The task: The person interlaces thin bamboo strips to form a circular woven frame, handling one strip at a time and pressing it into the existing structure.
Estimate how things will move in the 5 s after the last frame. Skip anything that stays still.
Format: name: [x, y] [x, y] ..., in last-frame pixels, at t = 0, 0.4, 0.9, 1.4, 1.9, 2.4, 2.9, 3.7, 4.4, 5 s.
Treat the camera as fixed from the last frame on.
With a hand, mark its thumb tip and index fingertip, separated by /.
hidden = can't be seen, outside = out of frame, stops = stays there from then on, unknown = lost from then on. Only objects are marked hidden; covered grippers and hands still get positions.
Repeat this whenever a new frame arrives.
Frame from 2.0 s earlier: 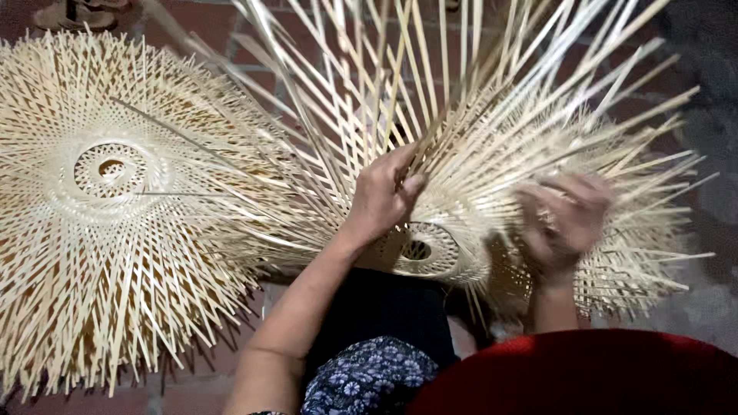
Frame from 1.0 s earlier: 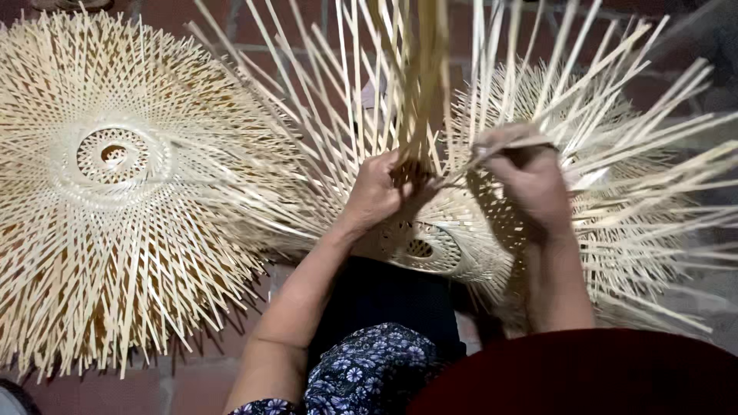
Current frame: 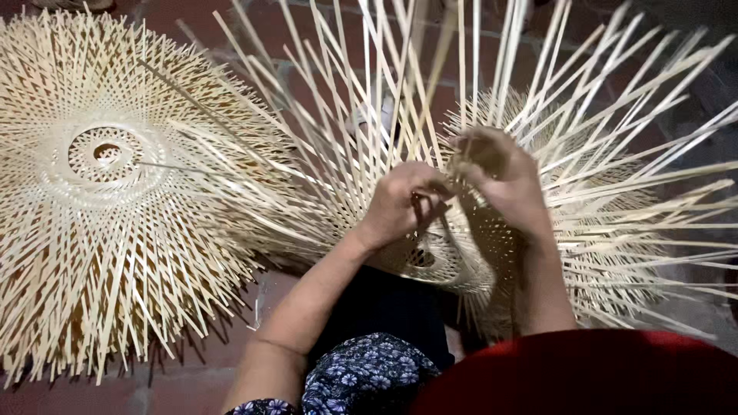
left hand: [453, 188]/[448, 185] [446, 190]/[439, 179] [457, 190]/[446, 176] [457, 192]/[451, 188] [457, 201]/[453, 195] [446, 170]/[441, 151] [449, 177]/[439, 148] [447, 182]/[441, 164] [442, 176]/[439, 168] [439, 180]/[443, 176]
right hand: [467, 170]/[471, 151] [502, 189]/[509, 182] [491, 171]/[496, 164] [456, 169]/[461, 163] [446, 179]/[451, 155] [507, 189]/[494, 176] [474, 179]/[476, 167] [527, 187]/[503, 179] [466, 172]/[467, 162] [460, 158]/[461, 155]

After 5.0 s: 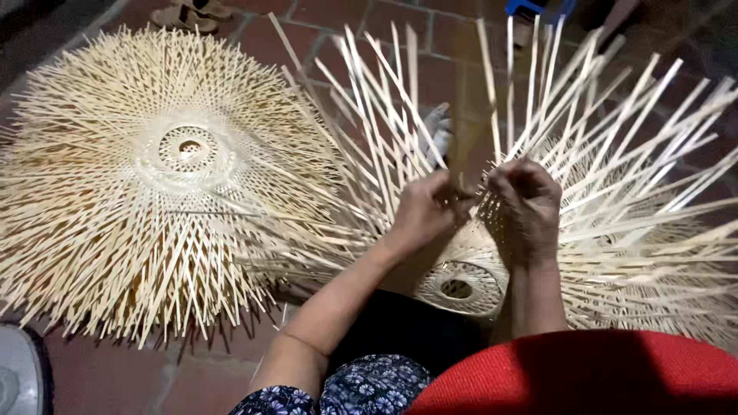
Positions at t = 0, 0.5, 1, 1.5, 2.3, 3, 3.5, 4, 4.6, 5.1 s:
circular woven bamboo frame with long loose strips: [469, 254] [467, 252] [473, 249] [471, 251] [470, 256] [474, 261] [475, 259] [474, 259] [479, 250] [537, 160]
left hand: [469, 195]/[473, 192] [463, 191]/[465, 167] [467, 186]/[471, 165] [481, 198]/[480, 190] [471, 198]/[479, 185] [490, 215]/[491, 209] [476, 210]/[473, 195] [469, 210]/[471, 197] [462, 207]/[452, 177] [521, 83]/[520, 68]
right hand: [493, 175]/[494, 172] [497, 200]/[491, 191] [484, 175]/[487, 180] [495, 167]/[496, 160] [489, 178]/[497, 171] [478, 179]/[484, 160] [484, 175]/[494, 154] [477, 173]/[482, 169] [487, 160]/[493, 139] [645, 100]/[640, 91]

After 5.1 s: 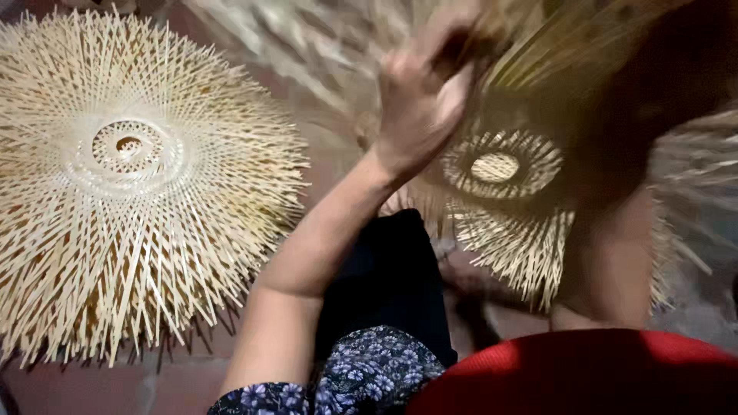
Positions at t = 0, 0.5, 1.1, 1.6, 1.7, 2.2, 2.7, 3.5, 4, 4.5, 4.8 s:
circular woven bamboo frame with long loose strips: [507, 138] [458, 200] [464, 224] [456, 232] [455, 233] [444, 233] stops
left hand: [482, 59]/[479, 43] [453, 150]/[444, 134] [451, 195]/[452, 176] [458, 208]/[447, 171] [455, 206]/[442, 176] [443, 197]/[444, 189] [446, 191]/[443, 178] [443, 191]/[451, 180] [460, 201]/[459, 197] [443, 181]/[440, 169] [444, 186]/[444, 173]
right hand: [612, 66]/[606, 56] [531, 139]/[522, 128] [524, 151]/[521, 139] [487, 159]/[494, 144] [495, 155]/[505, 142] [472, 170]/[472, 158] [499, 196]/[503, 191] [479, 152]/[483, 140] [441, 179]/[452, 157] [506, 201]/[501, 190] [491, 176]/[485, 159]

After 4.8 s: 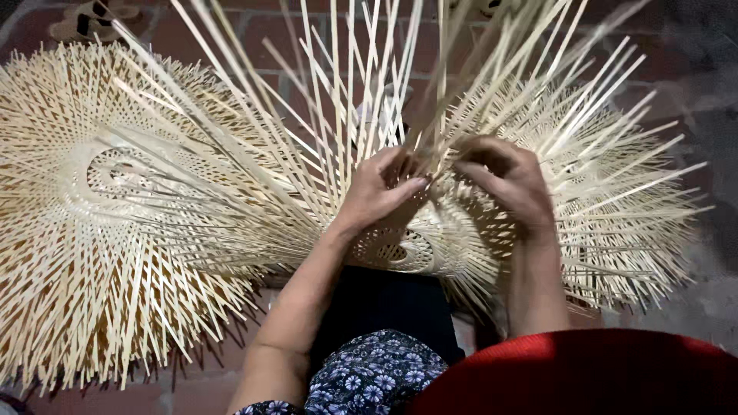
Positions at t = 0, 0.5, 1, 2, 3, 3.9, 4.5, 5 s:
left hand: [424, 183]/[422, 170] [406, 169]/[369, 133] [428, 188]/[416, 162] [433, 199]/[432, 187] [436, 194]/[434, 184] [439, 199]/[436, 190] [433, 191]/[429, 181] [440, 197]/[435, 185]
right hand: [466, 170]/[460, 153] [469, 151]/[464, 146] [472, 154]/[458, 138] [440, 180]/[442, 171] [450, 165]/[447, 157] [450, 152]/[450, 137] [448, 177]/[441, 167] [439, 147]/[442, 128]

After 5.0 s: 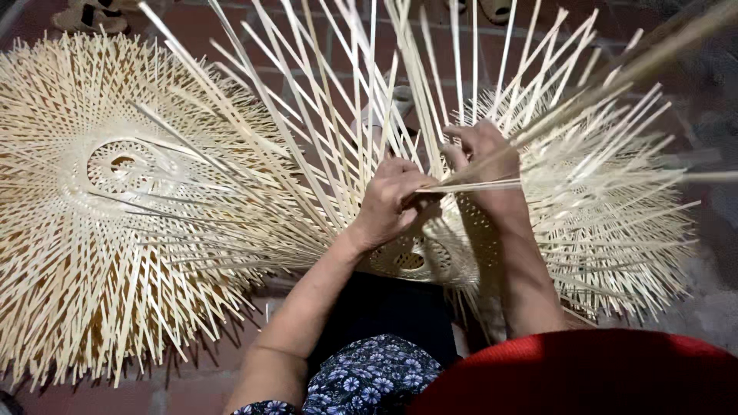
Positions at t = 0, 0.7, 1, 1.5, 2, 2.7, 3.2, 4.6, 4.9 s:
left hand: [444, 201]/[440, 188] [424, 181]/[432, 170] [433, 188]/[428, 177] [438, 195]/[434, 184] [420, 178]/[416, 167] [440, 201]/[434, 190] [445, 206]/[437, 194] [424, 181]/[421, 173] [415, 181]/[393, 149]
right hand: [444, 151]/[448, 133] [460, 183]/[453, 173] [452, 147]/[454, 126] [429, 169]/[426, 153] [487, 189]/[461, 181] [426, 142]/[435, 103] [433, 151]/[436, 142] [441, 154]/[441, 139] [439, 141]/[437, 136]

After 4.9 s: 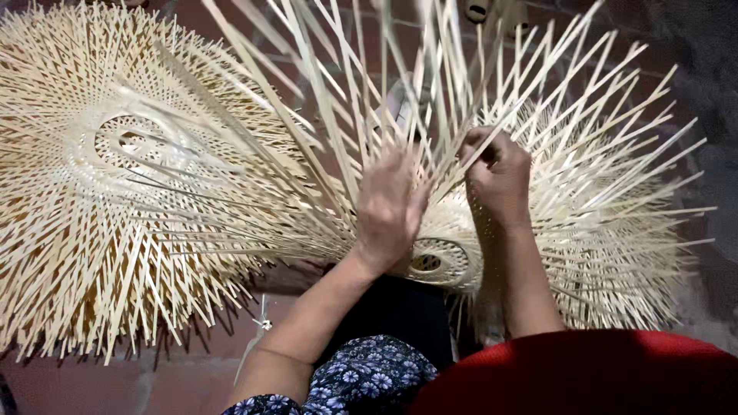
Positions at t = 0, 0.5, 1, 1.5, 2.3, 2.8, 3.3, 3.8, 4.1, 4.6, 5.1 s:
left hand: [435, 184]/[417, 150] [452, 201]/[436, 172] [455, 202]/[445, 191] [464, 203]/[458, 197] [460, 206]/[456, 199] [449, 194]/[450, 190] [447, 191]/[440, 176] [450, 198]/[452, 188] [444, 189]/[441, 170] [449, 197]/[446, 184] [444, 186]/[444, 174]
right hand: [460, 145]/[459, 140] [480, 158]/[472, 133] [479, 148]/[475, 146] [472, 161]/[471, 153] [472, 141]/[479, 157] [469, 161]/[467, 148] [515, 192]/[497, 177] [474, 146]/[487, 115] [473, 155]/[470, 148] [449, 182]/[448, 160] [498, 198]/[491, 189]

